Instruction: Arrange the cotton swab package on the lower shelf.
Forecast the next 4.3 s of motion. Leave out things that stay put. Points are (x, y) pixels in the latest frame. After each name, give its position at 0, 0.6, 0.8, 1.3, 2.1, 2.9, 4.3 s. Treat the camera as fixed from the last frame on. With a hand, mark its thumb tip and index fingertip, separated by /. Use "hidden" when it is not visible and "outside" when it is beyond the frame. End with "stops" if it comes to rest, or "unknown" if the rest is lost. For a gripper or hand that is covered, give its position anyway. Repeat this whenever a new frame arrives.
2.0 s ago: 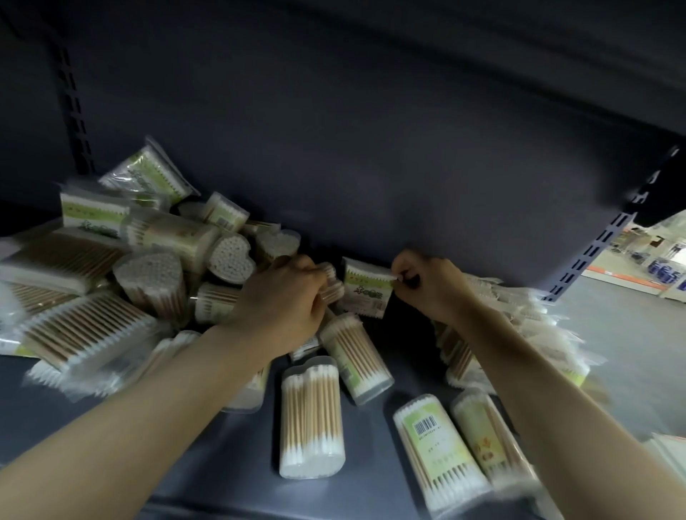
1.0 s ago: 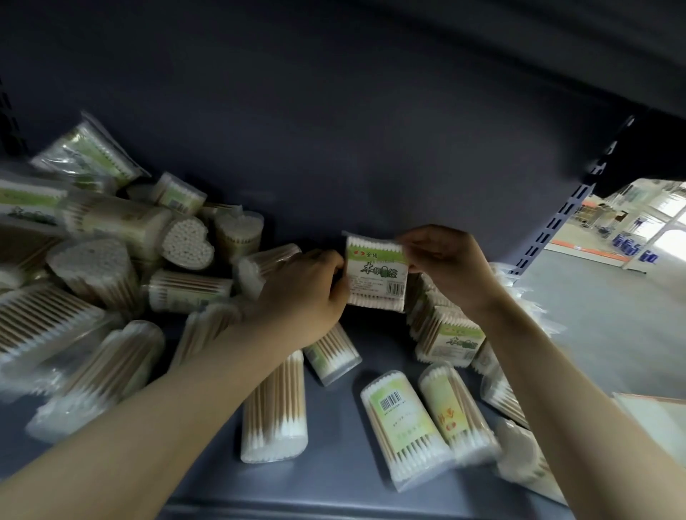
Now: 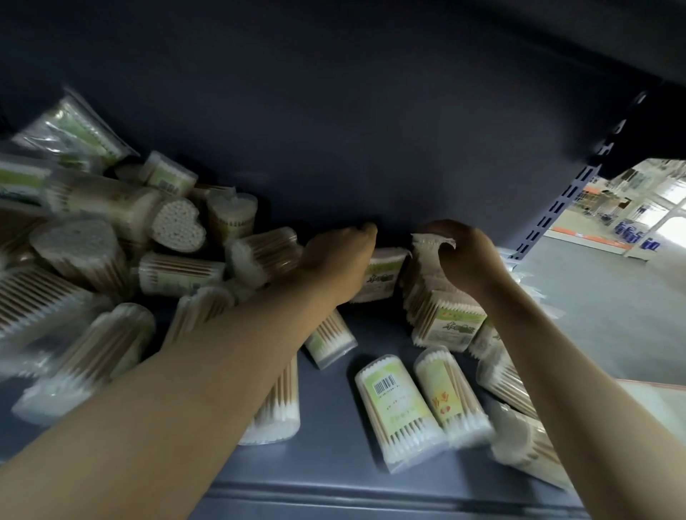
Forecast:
flat cotton swab packet with green label: (379, 274) (392, 259) (390, 250) (395, 254) (368, 251) stops
left hand: (353, 264)/(361, 240) (361, 237)/(374, 215) (365, 226)/(368, 213) (373, 244)/(386, 227) (284, 208)/(295, 193) (271, 266)/(262, 232) (223, 258)/(232, 249)
right hand: (453, 245)/(424, 220) (429, 246)/(417, 233) (430, 244)/(419, 237) (428, 245)/(418, 237) (379, 248)/(358, 237) (332, 287)/(316, 286) (264, 313)/(290, 291)

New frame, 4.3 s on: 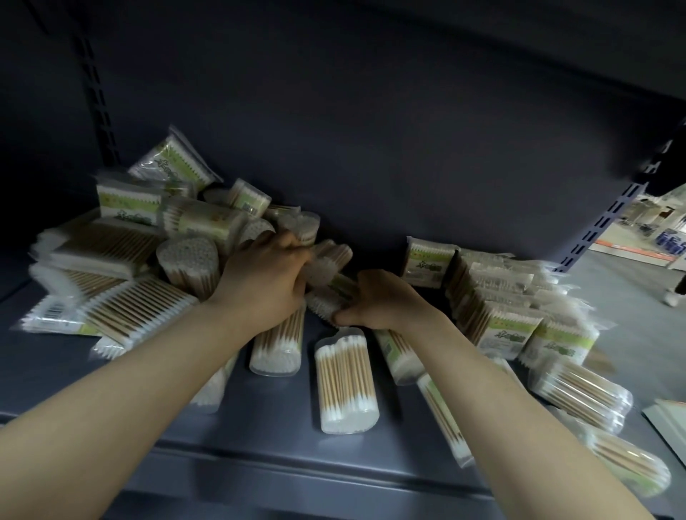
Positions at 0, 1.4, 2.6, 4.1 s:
flat cotton swab packet with green label: (332, 298) (443, 277) (448, 271) (449, 272)
left hand: (299, 269)/(303, 261) (409, 268)/(408, 252) (425, 264)/(433, 236) (418, 256)/(428, 239)
right hand: (330, 318)/(351, 299) (439, 299)/(443, 244) (482, 255)/(462, 243) (480, 271)/(471, 273)

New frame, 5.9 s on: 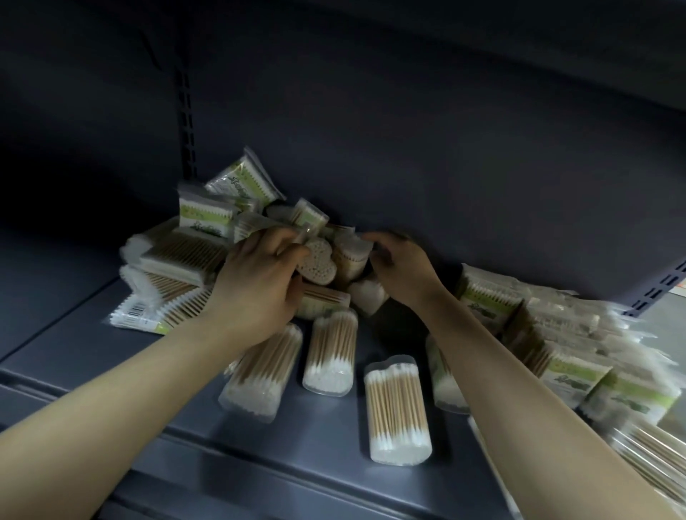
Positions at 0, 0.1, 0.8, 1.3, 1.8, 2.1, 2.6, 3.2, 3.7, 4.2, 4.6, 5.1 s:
flat cotton swab packet with green label: (338, 232) (338, 232) (338, 232) (338, 232) (338, 232) (338, 232) (338, 232) (333, 242) (330, 240) (360, 230) (399, 240) (449, 278)
heart-shaped swab tub with yellowish label: (352, 256) (352, 256) (347, 256) (355, 261) (364, 284) stops
left hand: (297, 279)/(297, 260) (293, 275)/(296, 250) (301, 275)/(300, 262) (337, 267)/(319, 220) (338, 277)/(329, 207) (337, 277)/(325, 204) (332, 278)/(316, 203) (328, 279)/(312, 203) (329, 277)/(310, 203) (331, 272)/(313, 205) (349, 260)/(353, 223) (387, 267)/(389, 238)
right hand: (375, 249)/(361, 235) (378, 245)/(362, 235) (353, 252)/(348, 232) (361, 260)/(364, 245) (368, 278)/(367, 264) (388, 235)/(377, 221) (358, 227)/(343, 215) (346, 234)/(345, 225) (348, 238)/(347, 247) (383, 229)/(389, 237) (421, 222)/(415, 207) (465, 254)/(467, 229)

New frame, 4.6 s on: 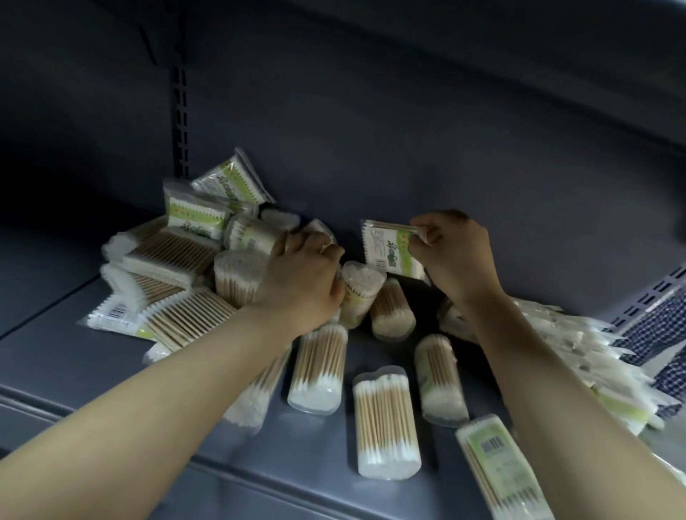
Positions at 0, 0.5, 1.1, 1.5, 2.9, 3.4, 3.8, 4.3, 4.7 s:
flat cotton swab packet with green label: (394, 251) (446, 294) (474, 319) (465, 304) (497, 319) (491, 333) (492, 333) (490, 332) (479, 327)
left hand: (344, 269)/(348, 231) (382, 277)/(384, 248) (440, 305)/(428, 288) (428, 294)/(413, 292) (474, 301)/(488, 264) (470, 313)/(475, 295) (466, 313)/(481, 295) (466, 309)/(485, 286) (454, 304)/(462, 281)
right hand: (416, 233)/(411, 219) (458, 267)/(462, 243) (471, 279)/(472, 262) (487, 306)/(491, 297) (535, 294)/(518, 287) (544, 329)/(527, 305) (526, 326)/(520, 317) (525, 330)/(520, 315) (547, 325)/(526, 294)

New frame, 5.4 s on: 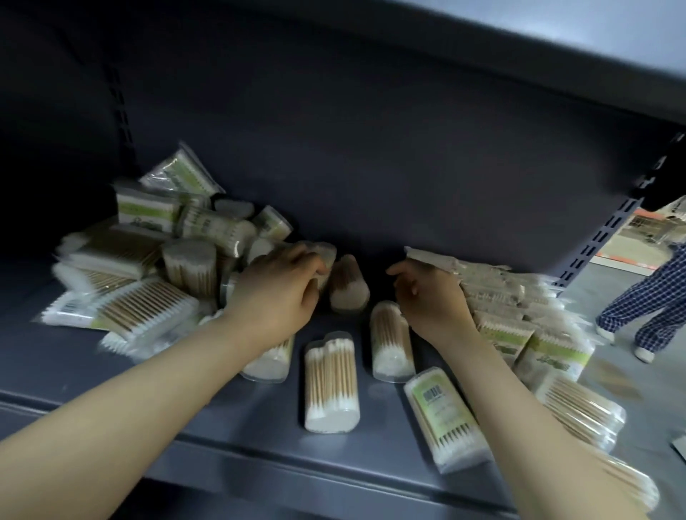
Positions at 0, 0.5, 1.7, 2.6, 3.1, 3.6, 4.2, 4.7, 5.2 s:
flat cotton swab packet with green label: (147, 210) (147, 210) (147, 210) (147, 210) (147, 218) (143, 203) (222, 208) (306, 239) (378, 270)
left hand: (313, 285)/(311, 284) (291, 294)/(297, 286) (213, 265)/(210, 261) (122, 254)/(124, 273) (117, 262)/(112, 277) (133, 257)/(139, 252) (186, 249)/(202, 245) (268, 282)/(278, 273) (347, 274)/(339, 260)
right hand: (404, 280)/(386, 267) (369, 275)/(351, 265) (297, 238)/(283, 221) (178, 202)/(167, 191) (163, 213)/(166, 212) (166, 192)/(157, 181) (242, 185)/(232, 170) (335, 219)/(327, 204) (407, 254)/(401, 240)

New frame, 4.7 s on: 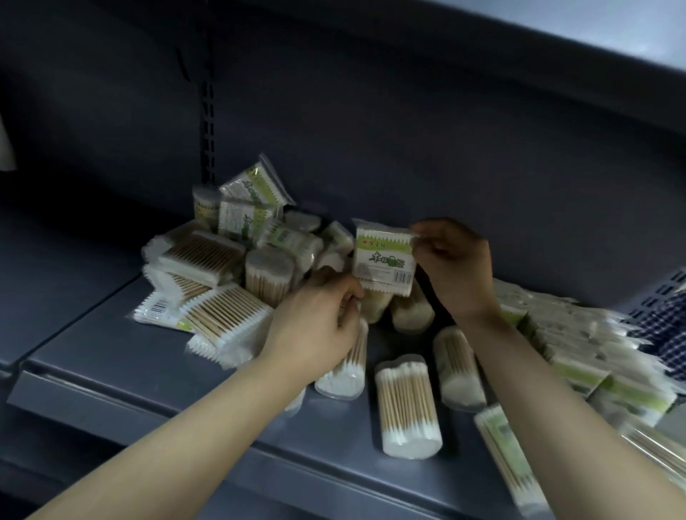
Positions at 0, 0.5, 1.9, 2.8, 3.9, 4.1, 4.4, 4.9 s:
flat cotton swab packet with green label: (384, 258) (453, 295) (538, 320) (518, 341) (518, 336) (522, 334) (507, 335) hidden
left hand: (355, 301)/(358, 291) (428, 298)/(416, 282) (519, 302)/(530, 272) (496, 322)/(514, 304) (508, 326)/(518, 294) (509, 323)/(516, 295) (467, 327)/(466, 309) (383, 321)/(371, 327)
right hand: (416, 241)/(411, 227) (483, 281)/(478, 267) (574, 308)/(570, 298) (549, 327)/(539, 306) (562, 328)/(539, 302) (558, 318)/(538, 291) (531, 315)/(514, 290) (469, 300)/(452, 278)

